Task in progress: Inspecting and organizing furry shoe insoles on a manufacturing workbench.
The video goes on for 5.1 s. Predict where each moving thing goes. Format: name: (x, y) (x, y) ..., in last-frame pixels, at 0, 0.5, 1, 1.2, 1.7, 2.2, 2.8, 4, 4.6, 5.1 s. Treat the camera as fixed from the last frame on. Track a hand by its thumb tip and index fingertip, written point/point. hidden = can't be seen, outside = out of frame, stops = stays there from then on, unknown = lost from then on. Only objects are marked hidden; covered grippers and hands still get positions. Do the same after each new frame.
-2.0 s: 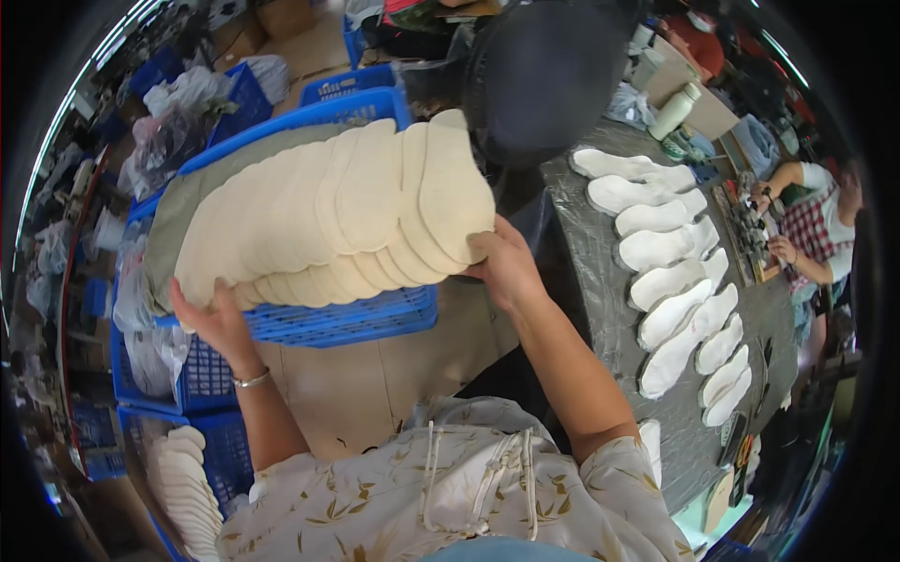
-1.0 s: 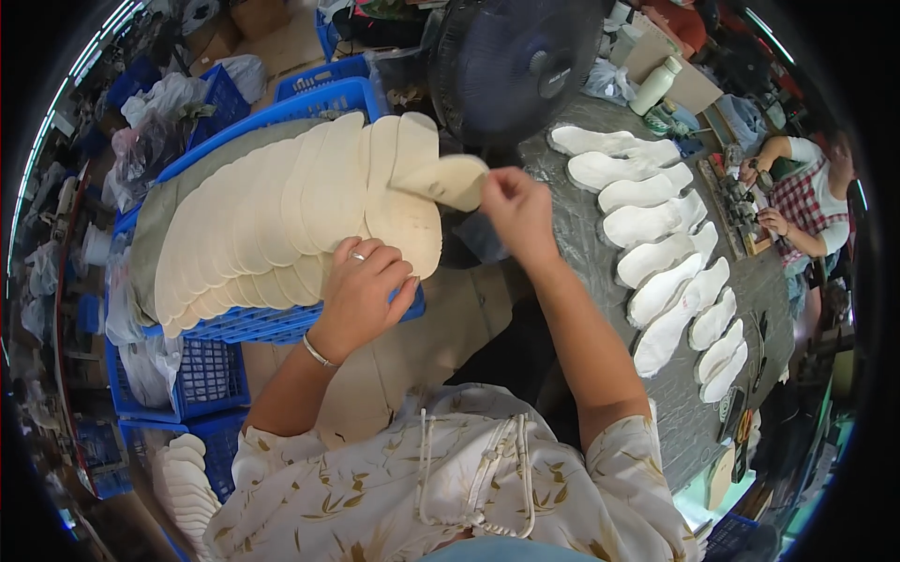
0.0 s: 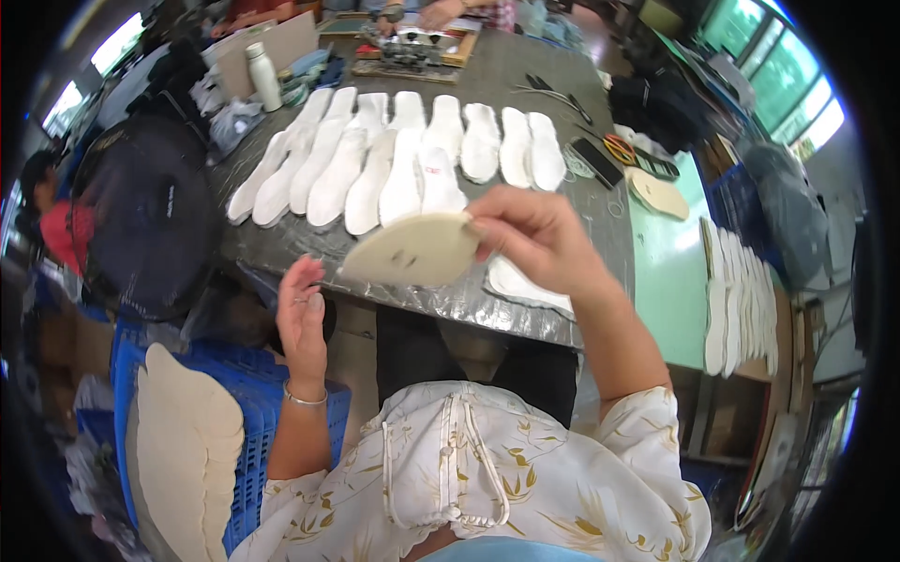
beige foam insole with handwritten mark: (411, 250) (590, 231) (582, 281) (569, 294) (550, 304) stops
left hand: (319, 291)/(311, 259) (467, 254)/(473, 235) (492, 271)/(490, 267) (483, 281)/(480, 280) (450, 294)/(447, 292) (444, 284)/(439, 282) (447, 276)/(441, 275) (475, 289)/(473, 290) (477, 299)/(475, 295) (484, 286)/(481, 287)
right hand: (475, 232)/(462, 227) (671, 241)/(659, 233) (654, 305)/(649, 305) (637, 319)/(634, 322) (612, 325)/(607, 329) (611, 322)/(603, 330) (611, 325)/(602, 330) (617, 333)/(612, 338) unknown

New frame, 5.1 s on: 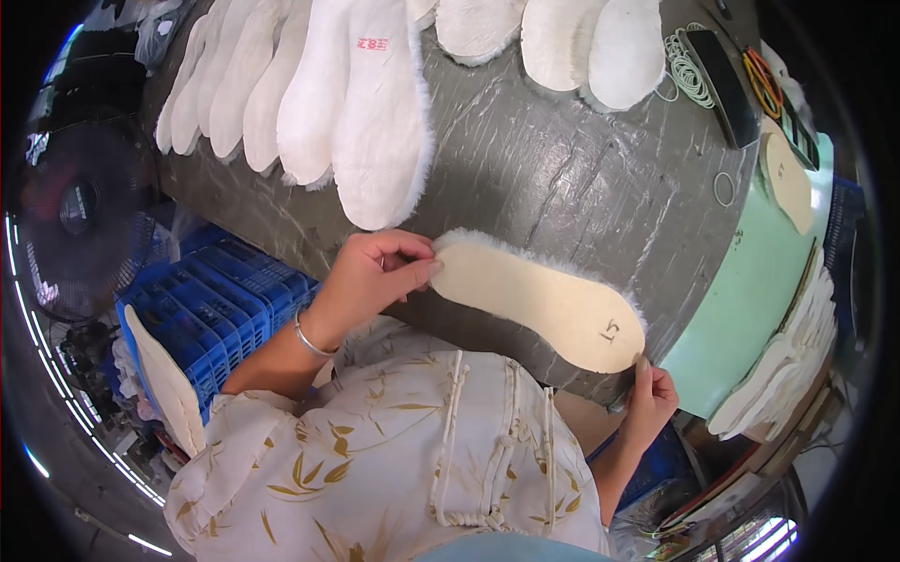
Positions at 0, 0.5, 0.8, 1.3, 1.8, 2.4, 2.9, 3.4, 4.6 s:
beige foam insole with handwritten mark: (541, 299) (517, 272) (523, 272) (564, 304) (557, 304) (582, 342) (627, 355) (610, 360) (520, 458)
white furry insole: (541, 261) (506, 191) (510, 195) (531, 231) (538, 226) (569, 220) (682, 191) (672, 233) (583, 213)
left hand: (434, 266)/(434, 261) (466, 228)/(472, 230) (472, 238)/(477, 218) (497, 224)/(482, 190) (502, 233)/(506, 185) (521, 248)/(548, 218) (670, 199)/(659, 208) (698, 181)/(690, 214) (647, 66)/(655, 59)
right hand: (645, 363)/(640, 372) (484, 286)/(530, 211) (486, 283)/(528, 217) (531, 297)/(577, 266) (536, 309)/(567, 272) (595, 283)/(619, 270) (680, 348)/(703, 352) (629, 420)/(631, 456) (573, 538)/(578, 549)

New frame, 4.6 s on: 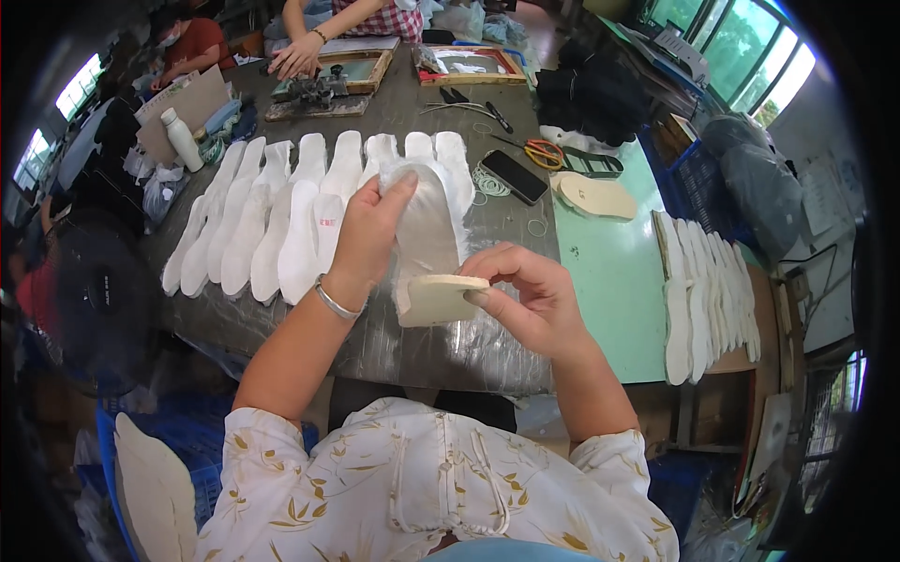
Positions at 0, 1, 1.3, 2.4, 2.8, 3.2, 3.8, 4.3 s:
beige foam insole with handwritten mark: (439, 299) (454, 289) (452, 298) (453, 290) (451, 287) (445, 291) (407, 255) (404, 258)
white furry insole: (426, 232) (448, 227) (441, 231) (461, 223) (464, 228) (446, 226) (426, 222) (423, 210)
left hand: (411, 179)/(421, 178) (446, 244)/(467, 233) (436, 243)/(471, 230) (419, 212)/(473, 214) (427, 217)/(474, 217) (421, 238)/(445, 220) (353, 202)/(373, 183) (365, 211)/(377, 188)
right hand: (475, 297)/(470, 283) (480, 254)/(482, 241) (475, 257)/(476, 246) (479, 262)/(481, 250) (477, 262)/(480, 251) (464, 275)/(466, 245) (465, 302)/(475, 270) (427, 277)/(440, 258)

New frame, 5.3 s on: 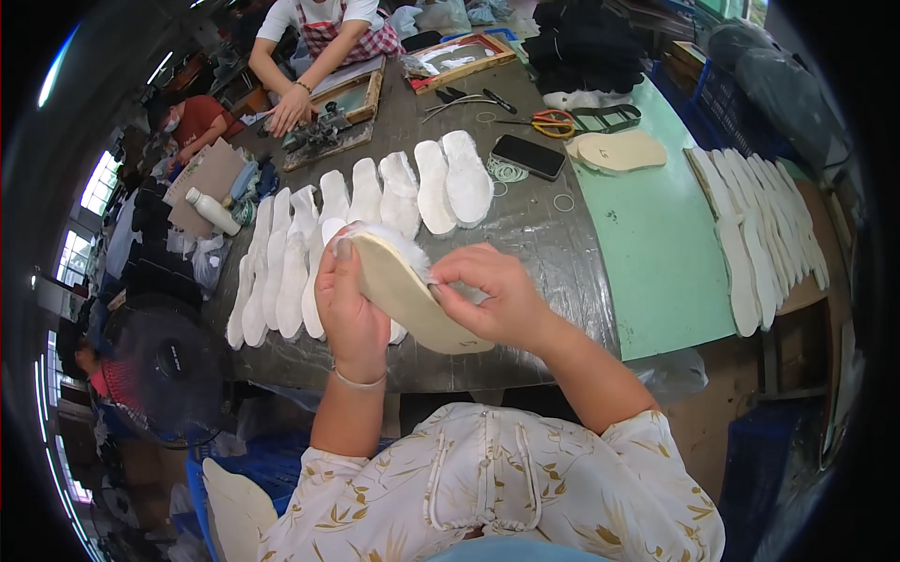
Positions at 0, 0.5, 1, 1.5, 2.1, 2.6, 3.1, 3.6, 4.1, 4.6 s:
beige foam insole with handwritten mark: (408, 299) (419, 308) (414, 297) (401, 284) (419, 293) (415, 291) (417, 288) (444, 264) (526, 262) (562, 261)
white furry insole: (409, 256) (417, 262) (421, 268) (410, 263) (427, 268) (428, 272) (435, 267) (483, 245) (509, 255) (550, 250)
left hand: (338, 245)/(363, 227) (353, 241)/(369, 223) (338, 228)/(354, 210) (332, 223)/(346, 205) (340, 224)/(346, 208) (339, 223)/(342, 209) (344, 216)/(345, 202) (381, 257)/(441, 236) (497, 301)/(510, 263) (506, 334)/(500, 274)
right hand: (443, 286)/(436, 279) (439, 298)/(436, 291) (473, 308)/(450, 279) (466, 312)/(465, 306) (466, 316)/(465, 310) (463, 321)/(465, 316) (457, 327)/(461, 314) (490, 286)/(479, 282) (539, 282)/(520, 265) (571, 272)/(560, 250)

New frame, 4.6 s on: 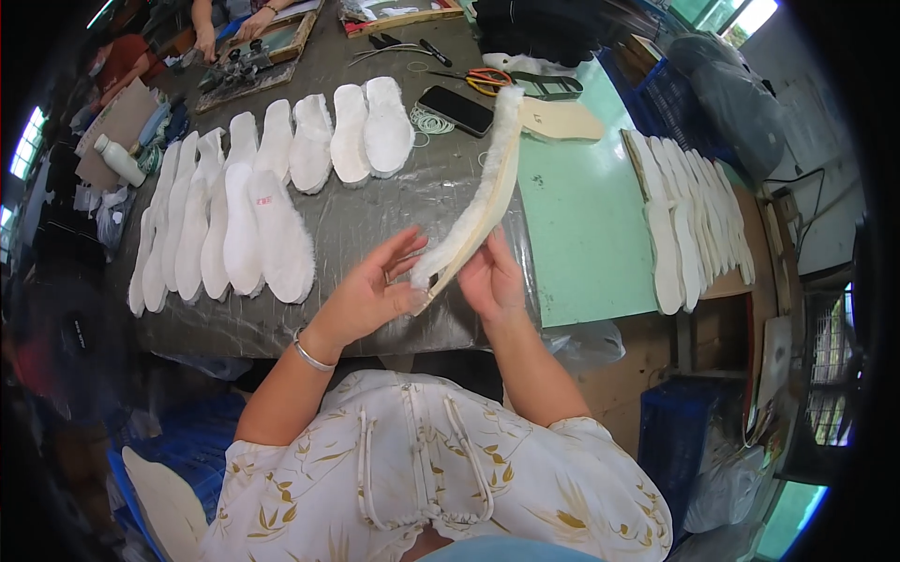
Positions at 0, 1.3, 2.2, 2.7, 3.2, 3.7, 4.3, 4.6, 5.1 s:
beige foam insole with handwritten mark: (487, 219) (395, 190) (422, 177) (395, 186) (367, 195) (427, 197) (436, 199) (436, 204) (439, 215)
white furry insole: (474, 207) (428, 201) (434, 240) (399, 247) (385, 278) (432, 256) (420, 272) stops
left hand: (422, 296)/(415, 229) (396, 215)/(414, 199) (401, 224)/(423, 213) (416, 170)/(412, 191) (358, 114)/(374, 139) (375, 215)/(470, 188) (399, 201)/(465, 227) (393, 208)/(469, 234) (403, 244)/(471, 219)
right hand: (493, 232)/(483, 208) (413, 238)/(416, 225) (459, 188)/(459, 170) (434, 199)/(437, 188) (438, 293)/(431, 285) (478, 232)/(474, 213) (476, 235)/(459, 220) (476, 230)/(456, 213) (465, 231)/(457, 202)

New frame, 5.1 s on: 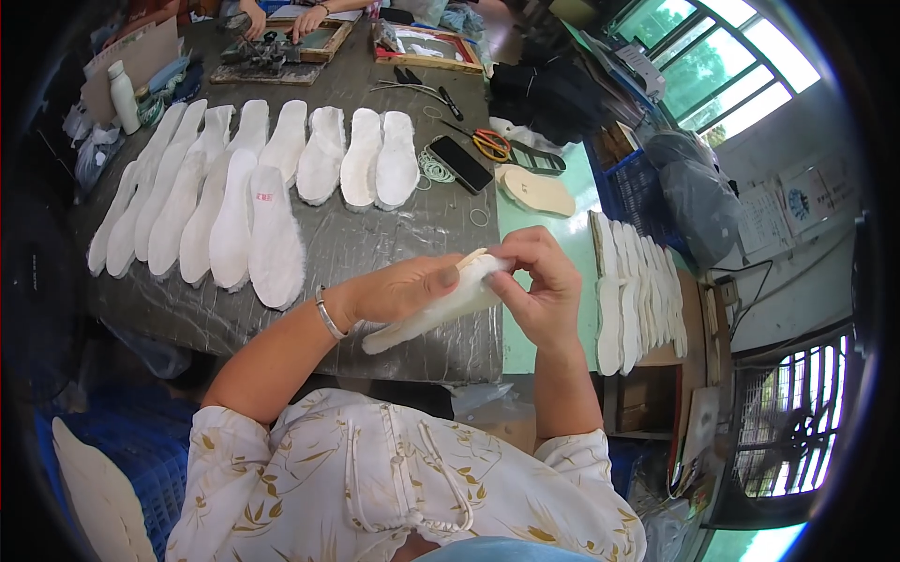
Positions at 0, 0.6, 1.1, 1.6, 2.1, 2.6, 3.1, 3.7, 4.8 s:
beige foam insole with handwritten mark: (471, 259) (459, 277) (432, 314) (421, 315) (409, 310) (415, 311) (406, 307) (422, 311) (410, 308)
white furry insole: (443, 306) (462, 298) (435, 326) (415, 323) (404, 321) (404, 323) (402, 325) (393, 324) (407, 329)
left hand: (453, 276)/(485, 267) (411, 330)/(428, 269) (375, 337)/(391, 295) (377, 327)/(397, 296) (389, 328)/(400, 296) (398, 312)/(395, 312) (397, 312)/(393, 314) (407, 310)/(414, 312) (387, 328)/(413, 300)
right hand: (487, 277)/(493, 252) (523, 288)/(518, 278) (504, 329)/(500, 316) (430, 336)/(430, 326) (424, 334)/(421, 319) (417, 342)/(416, 329) (415, 334)/(412, 324) (409, 338)/(408, 331) (425, 329)/(424, 320)

